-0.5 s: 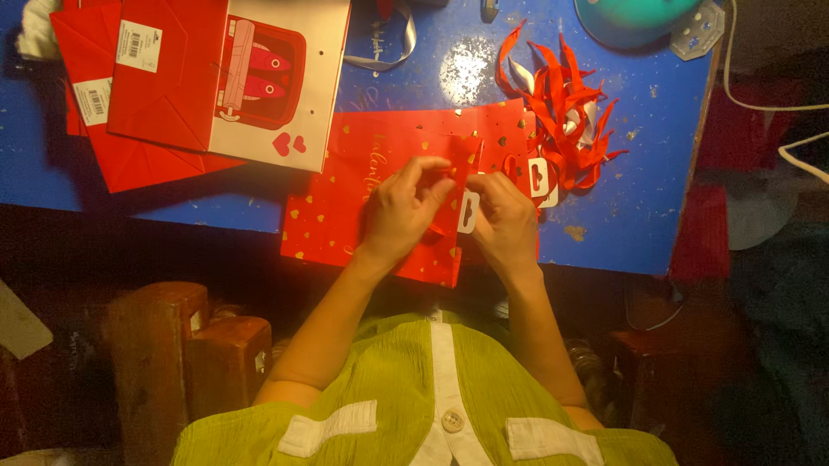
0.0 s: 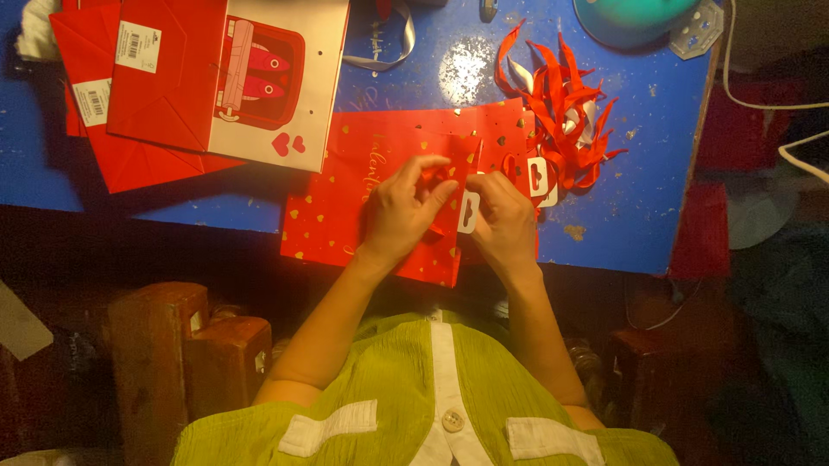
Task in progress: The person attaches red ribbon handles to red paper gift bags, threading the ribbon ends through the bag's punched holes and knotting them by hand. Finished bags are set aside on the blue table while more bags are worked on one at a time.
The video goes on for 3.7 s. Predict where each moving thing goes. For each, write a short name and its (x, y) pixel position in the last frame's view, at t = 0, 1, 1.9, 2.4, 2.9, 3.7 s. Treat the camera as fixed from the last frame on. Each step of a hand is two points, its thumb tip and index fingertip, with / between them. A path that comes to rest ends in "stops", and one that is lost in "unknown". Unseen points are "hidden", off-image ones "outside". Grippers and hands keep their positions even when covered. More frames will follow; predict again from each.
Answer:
left hand: (449, 182)/(441, 168) (460, 174)/(453, 167) (460, 182)/(457, 169) (462, 178)/(457, 171) (462, 177)/(459, 169) (457, 177)/(451, 167)
right hand: (460, 199)/(467, 183) (476, 193)/(479, 176) (477, 188)/(478, 173) (473, 189)/(478, 173) (478, 188)/(482, 172) (471, 189)/(475, 175)

